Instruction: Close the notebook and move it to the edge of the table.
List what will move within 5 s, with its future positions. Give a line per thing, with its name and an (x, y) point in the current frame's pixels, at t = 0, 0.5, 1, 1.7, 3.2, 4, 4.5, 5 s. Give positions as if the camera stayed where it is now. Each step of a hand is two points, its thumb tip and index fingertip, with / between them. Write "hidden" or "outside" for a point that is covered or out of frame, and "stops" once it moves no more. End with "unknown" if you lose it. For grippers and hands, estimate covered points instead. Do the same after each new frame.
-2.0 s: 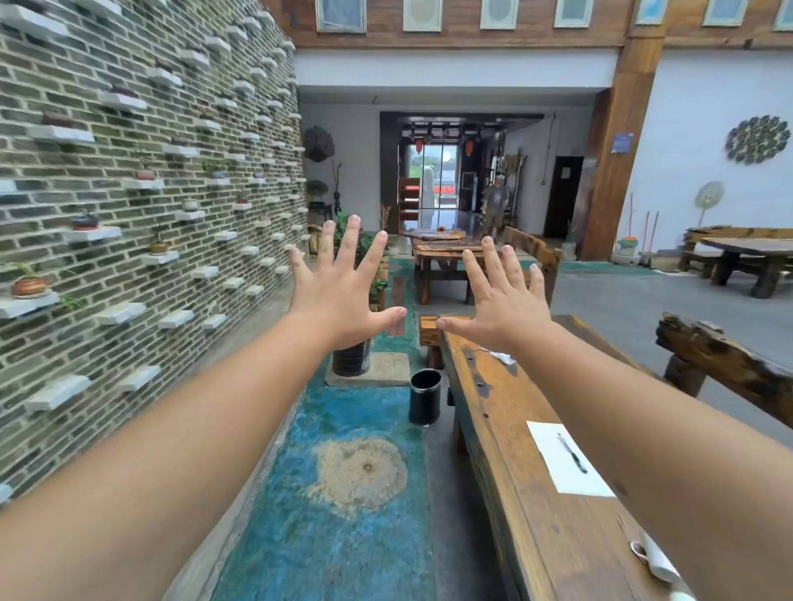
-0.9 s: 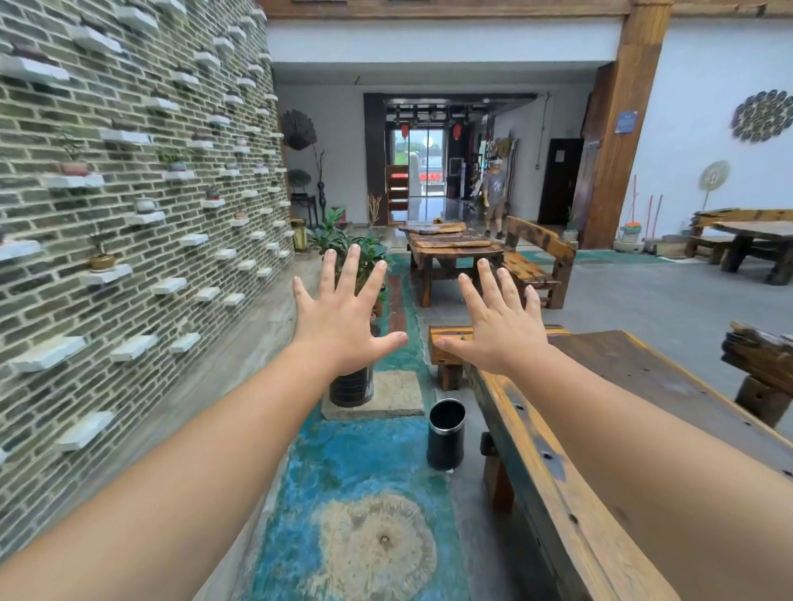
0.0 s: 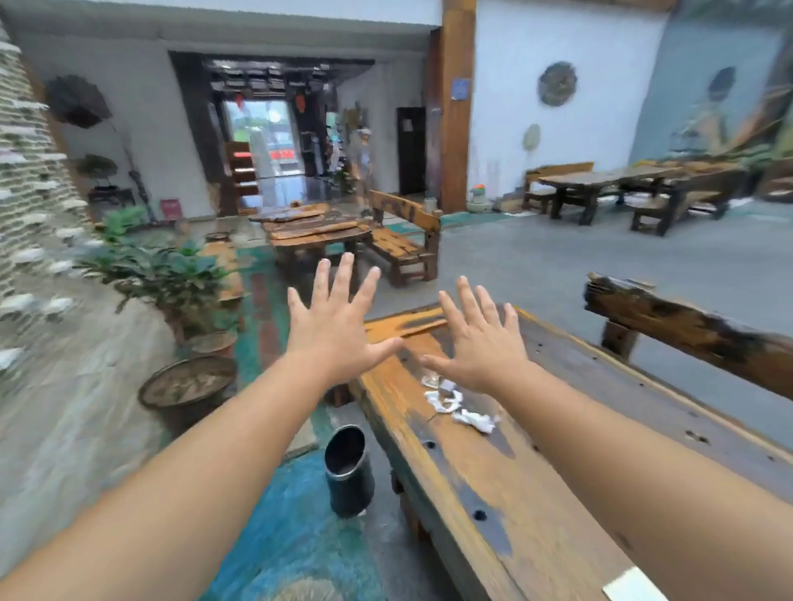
blue and white notebook: (634, 587) (634, 587) (634, 587) (634, 587) outside outside outside outside
left hand: (403, 336)/(373, 264) (548, 429)/(554, 366) outside/(668, 534) outside/(642, 574) (655, 592)/(663, 594) outside outside outside
right hand: (417, 353)/(442, 288) (555, 471)/(615, 438) outside outside outside outside outside outside

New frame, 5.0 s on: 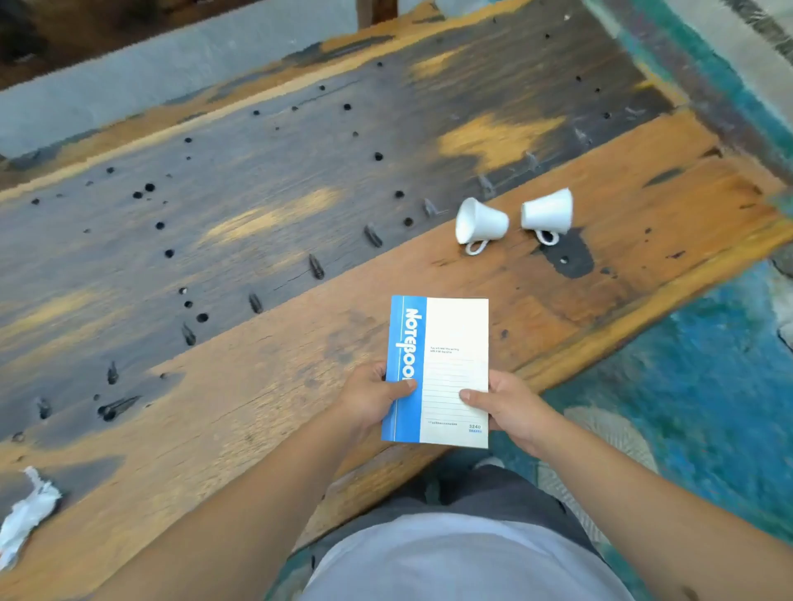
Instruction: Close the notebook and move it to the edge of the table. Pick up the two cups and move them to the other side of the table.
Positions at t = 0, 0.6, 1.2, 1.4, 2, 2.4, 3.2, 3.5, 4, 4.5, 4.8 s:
blue and white notebook: (437, 371) (682, 434) (778, 352) (786, 304) (734, 217) (713, 215) (725, 211) (721, 202) stops
left hand: (415, 379)/(413, 374) (670, 437)/(659, 432) (770, 345)/(760, 344) (772, 302)/(770, 299) (739, 227)/(726, 228) (718, 224)/(701, 219) (748, 213)/(695, 200) (741, 224)/(667, 218) (645, 239)/(571, 237) (504, 226)/(455, 208) (490, 240)/(463, 192)
right hand: (458, 394)/(450, 381) (714, 476)/(707, 456) outside outside (783, 215)/outside (758, 209)/(766, 207) (755, 201)/(742, 177) (745, 225)/(713, 184) (658, 237)/(627, 191) (574, 240)/(571, 192) (562, 237)/(559, 184)

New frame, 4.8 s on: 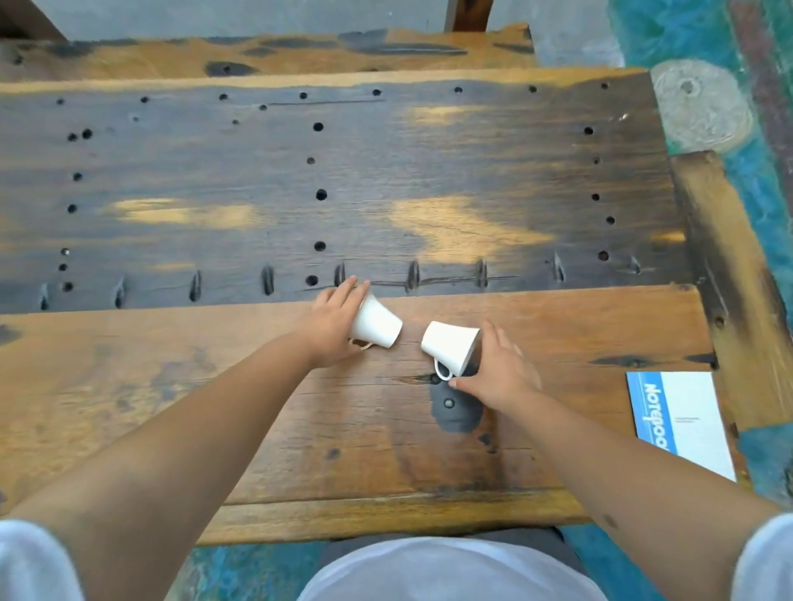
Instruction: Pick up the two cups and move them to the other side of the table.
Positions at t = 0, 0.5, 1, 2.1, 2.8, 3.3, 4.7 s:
white cup: (374, 322) (383, 327) (420, 326) (413, 364) (347, 542) outside outside
white cup: (450, 346) (454, 335) (484, 334) (483, 359) (417, 453) outside outside
left hand: (365, 348)/(364, 281) (371, 351)/(375, 301) (438, 355)/(422, 293) (433, 386)/(410, 330) (380, 543)/(312, 504) outside outside
right hand: (448, 382)/(485, 317) (451, 363)/(473, 303) (466, 364)/(490, 299) (463, 385)/(491, 331) (415, 503)/(405, 419) outside outside

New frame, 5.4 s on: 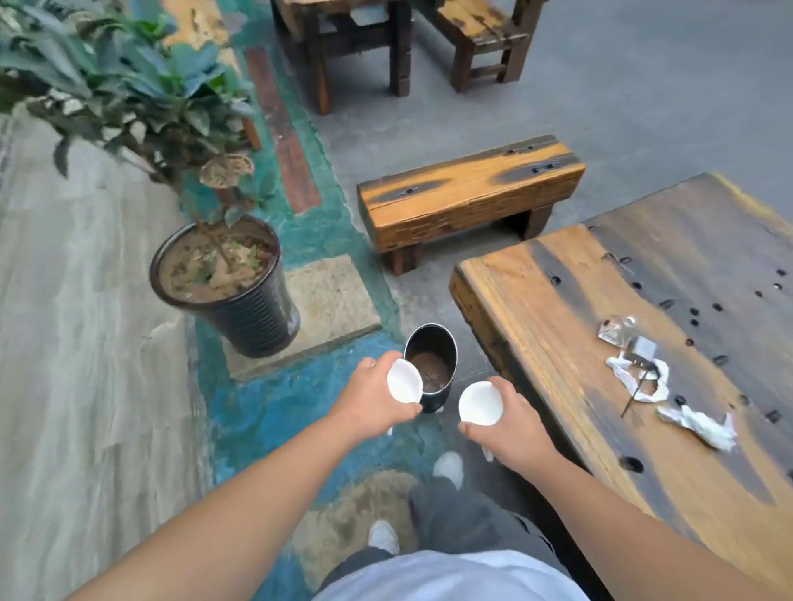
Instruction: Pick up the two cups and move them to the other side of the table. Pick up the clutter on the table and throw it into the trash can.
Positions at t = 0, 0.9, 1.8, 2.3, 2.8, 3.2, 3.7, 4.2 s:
white cup: (404, 382) (533, 263) (525, 260) (521, 255) stops
white cup: (481, 405) (561, 289) (546, 285) stops
left hand: (420, 404)/(403, 353) (531, 277)/(547, 252) (524, 274)/(542, 252) (526, 262)/(541, 237) (527, 239)/(550, 215) (558, 275)/(593, 255) (635, 367)/(642, 337) (636, 377)/(631, 349)
right hand: (460, 426)/(484, 380) (540, 283)/(576, 290) (527, 276)/(572, 290) (540, 270)/(586, 289) (534, 271)/(583, 288) (544, 315)/(600, 343) (649, 394)/(694, 429) (689, 412)/(745, 424)

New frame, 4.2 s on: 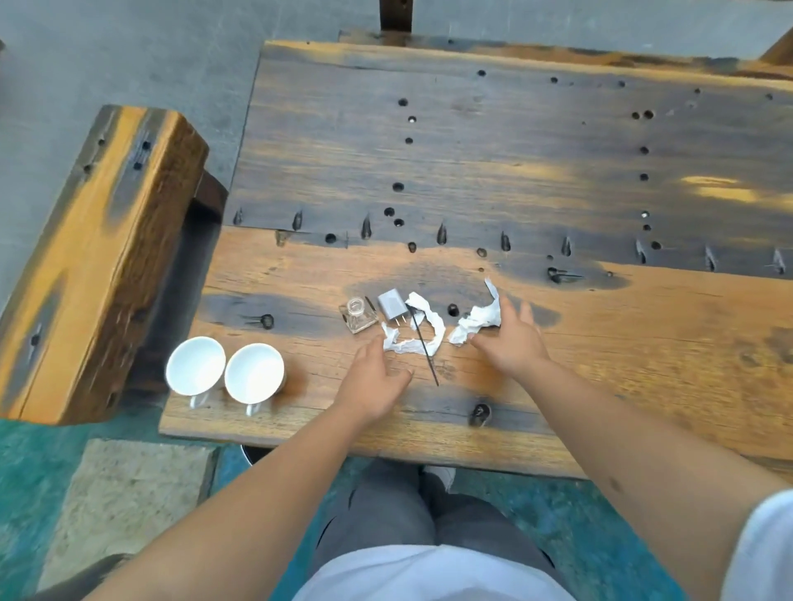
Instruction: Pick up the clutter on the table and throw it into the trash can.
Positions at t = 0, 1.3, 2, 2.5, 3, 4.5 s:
small glass bottle: (358, 313) (358, 313) (360, 320) (359, 340) (356, 372) (231, 501)
bunch of crumpled tissues, gray charger and thin stick: (434, 322) (405, 313) (387, 318) (426, 302) (429, 334) (265, 465)
left hand: (411, 368)/(383, 331) (382, 336)/(373, 332) (371, 329)/(352, 306) (371, 346)/(353, 325) (371, 383)/(350, 358) (240, 497)/(230, 495)
right hand: (467, 333)/(500, 291) (425, 326)/(427, 323) (383, 343)/(385, 299) (417, 325)/(426, 297) (421, 362)/(424, 325) (262, 486)/(261, 472)

